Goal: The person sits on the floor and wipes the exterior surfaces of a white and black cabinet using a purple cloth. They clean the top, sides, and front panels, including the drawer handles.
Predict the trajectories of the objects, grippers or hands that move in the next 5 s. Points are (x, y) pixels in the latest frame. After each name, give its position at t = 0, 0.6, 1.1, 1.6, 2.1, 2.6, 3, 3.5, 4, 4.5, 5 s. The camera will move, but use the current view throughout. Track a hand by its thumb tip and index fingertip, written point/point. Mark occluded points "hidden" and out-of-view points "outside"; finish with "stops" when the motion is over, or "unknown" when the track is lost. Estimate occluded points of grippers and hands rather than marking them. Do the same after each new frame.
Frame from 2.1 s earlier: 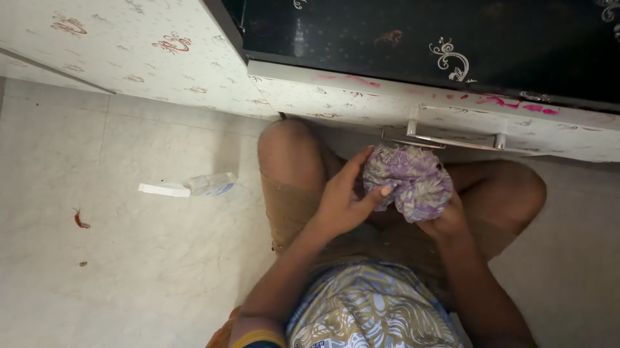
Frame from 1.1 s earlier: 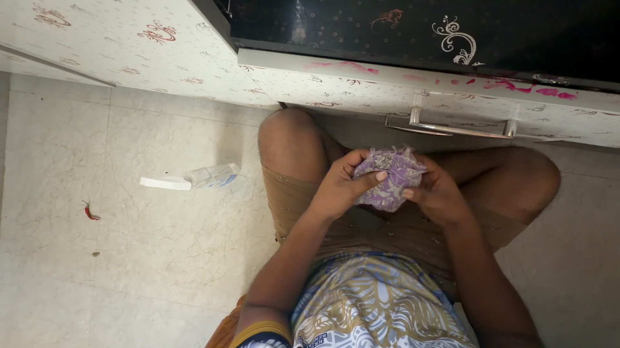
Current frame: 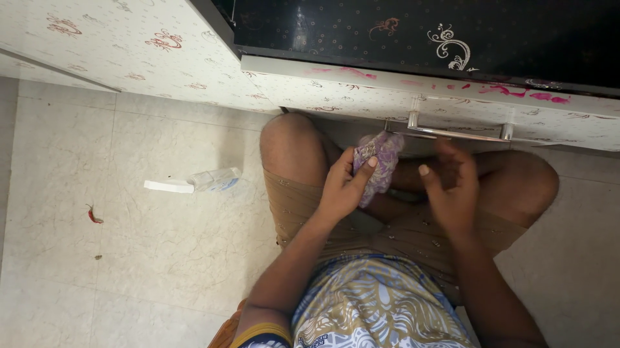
purple patterned cloth: (380, 162) (394, 175) (406, 175) (391, 169) (389, 161) (408, 182) outside outside (366, 87) (232, 75) (359, 84)
left hand: (374, 162)/(375, 159) (386, 175)/(391, 165) (392, 178)/(398, 165) (382, 168)/(388, 171) (376, 159)/(383, 170) (401, 178)/(403, 179) (423, 165)/(426, 143) (450, 167)/(453, 128) (435, 163)/(432, 133) (429, 164)/(438, 130) (434, 166)/(438, 129)
right hand: (422, 170)/(439, 148) (401, 184)/(405, 159) (428, 172)/(413, 157) (397, 183)/(409, 161) (397, 188)/(399, 167) (402, 190)/(405, 174) outside (595, 141)/(617, 113) (375, 117)/(364, 82) (252, 99)/(230, 62) (377, 107)/(357, 79)

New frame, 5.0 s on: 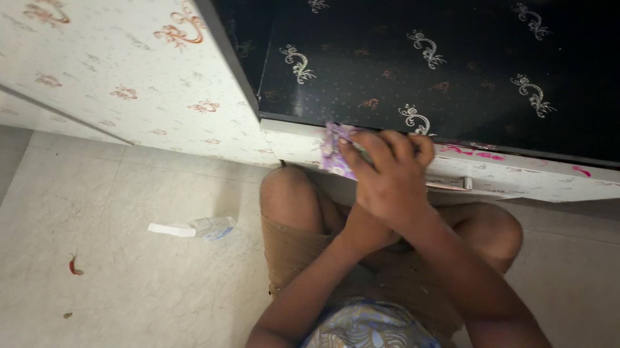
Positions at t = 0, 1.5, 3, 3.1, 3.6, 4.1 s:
purple patterned cloth: (345, 150) (570, 216) (490, 232) (497, 228) (503, 223) (463, 227)
left hand: (410, 214)/(410, 183) (417, 214)/(417, 187) (406, 220)/(402, 193) stops
right hand: (358, 166)/(343, 147) (551, 217)/(572, 207) (491, 237)/(507, 220) (497, 235)/(509, 218) (501, 231)/(503, 223) (468, 236)/(464, 225)

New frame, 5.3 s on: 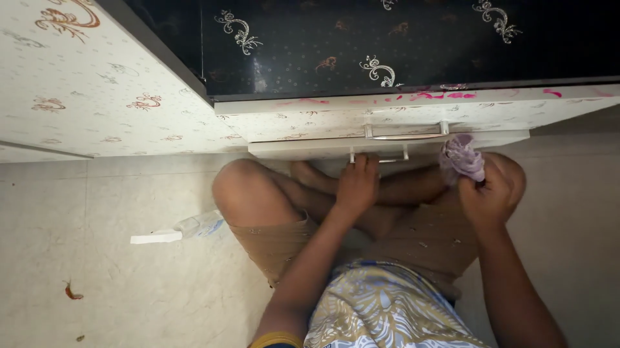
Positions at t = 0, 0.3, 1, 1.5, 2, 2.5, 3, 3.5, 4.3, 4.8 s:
purple patterned cloth: (461, 159) (357, 162) (483, 149) (452, 148) (469, 152) (477, 148) (444, 152) (424, 155) (482, 147) (470, 144)
left hand: (376, 176)/(374, 157) (375, 182)/(373, 169) (381, 179)/(378, 161) (381, 178)/(377, 160) (383, 176)/(379, 158) (381, 174)/(377, 153) (380, 172)/(376, 151) (382, 170)/(378, 149) stops
right hand: (460, 173)/(459, 161) (378, 164)/(367, 150) (491, 153)/(486, 139) (462, 152)/(461, 139) (469, 157)/(480, 152) (472, 148)/(487, 142) (448, 147)/(456, 145) (435, 161)/(439, 150) (481, 148)/(488, 138) (464, 145)/(480, 135)

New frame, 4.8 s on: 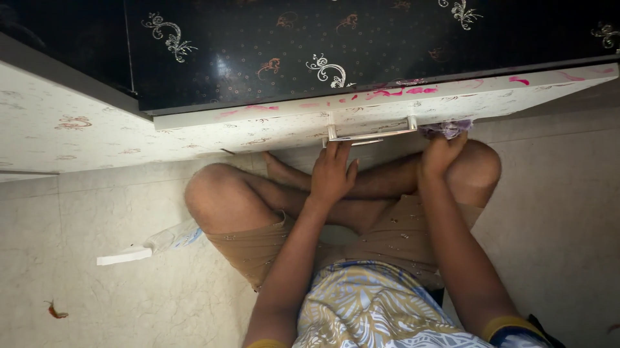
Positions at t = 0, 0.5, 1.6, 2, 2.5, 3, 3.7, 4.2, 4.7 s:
purple patterned cloth: (448, 128) (372, 144) (262, 148) (236, 157) (240, 154) (281, 153) (289, 153) (247, 157) (235, 160)
left hand: (356, 162)/(349, 139) (354, 161)/(345, 141) (220, 171)/(208, 161) (231, 195)/(235, 188) (225, 193)/(225, 183) (239, 173)/(247, 167) (235, 175)/(259, 176) (232, 181)/(257, 181) (222, 192)/(247, 184)
right hand: (441, 129)/(457, 118) (372, 144)/(378, 132) (267, 152)/(265, 141) (248, 171)/(251, 170) (250, 160)/(251, 158) (286, 156)/(289, 143) (292, 156)/(294, 147) (258, 157)/(259, 163) (241, 166)/(238, 158)

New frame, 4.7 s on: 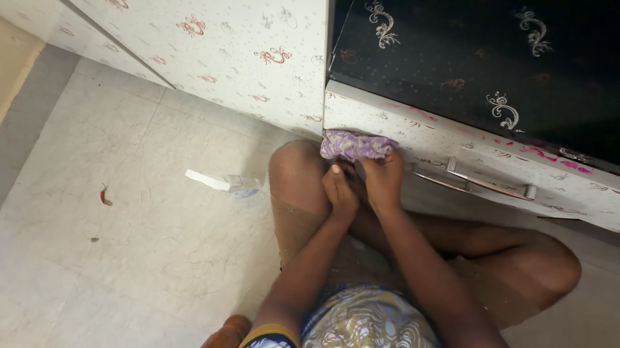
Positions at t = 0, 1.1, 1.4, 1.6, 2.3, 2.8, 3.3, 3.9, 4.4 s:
purple patterned cloth: (357, 146) (367, 139) (423, 160) (459, 176) (379, 144) (379, 126) (360, 112) (501, 142) (576, 168)
left hand: (335, 167)/(352, 171) (331, 165)/(350, 171) (333, 165)/(351, 171) (336, 163)/(354, 170) (368, 166)/(356, 156) (371, 141)/(364, 119) (348, 112)/(337, 99) (476, 145)/(476, 147) (543, 180)/(564, 163)
right hand: (359, 154)/(361, 146) (382, 148)/(386, 135) (443, 168)/(451, 161) (478, 182)/(488, 174) (388, 148)/(392, 137) (383, 155)/(380, 129) (425, 189)/(429, 158) (517, 201)/(522, 185) (518, 202)/(556, 180)

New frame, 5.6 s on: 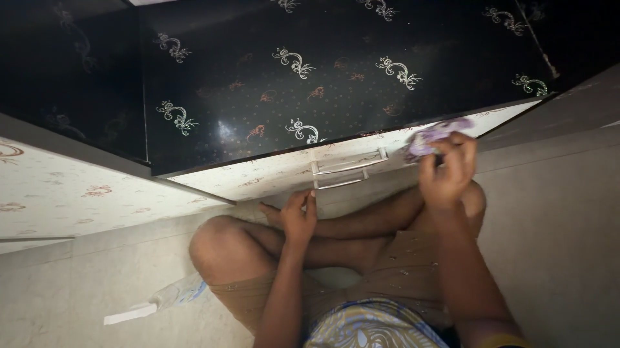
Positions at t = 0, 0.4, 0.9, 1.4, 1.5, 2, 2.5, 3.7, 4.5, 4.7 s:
purple patterned cloth: (436, 137) (470, 139) (530, 116) (465, 151) (464, 152) (391, 166) (299, 177) (451, 138) (472, 147) (520, 114)
left hand: (312, 193)/(311, 191) (314, 193)/(313, 190) (314, 192)/(313, 190) (315, 192)/(314, 189) (314, 191)/(314, 189) (311, 191)/(310, 187) (305, 190)/(303, 186) stops
right hand: (433, 149)/(434, 142) (460, 149)/(472, 137) (512, 130)/(542, 114) (458, 153)/(479, 144) (453, 153)/(474, 143) (384, 169)/(403, 156) (304, 188)/(306, 173) (456, 146)/(452, 143) (475, 158)/(478, 150) (519, 127)/(524, 121)

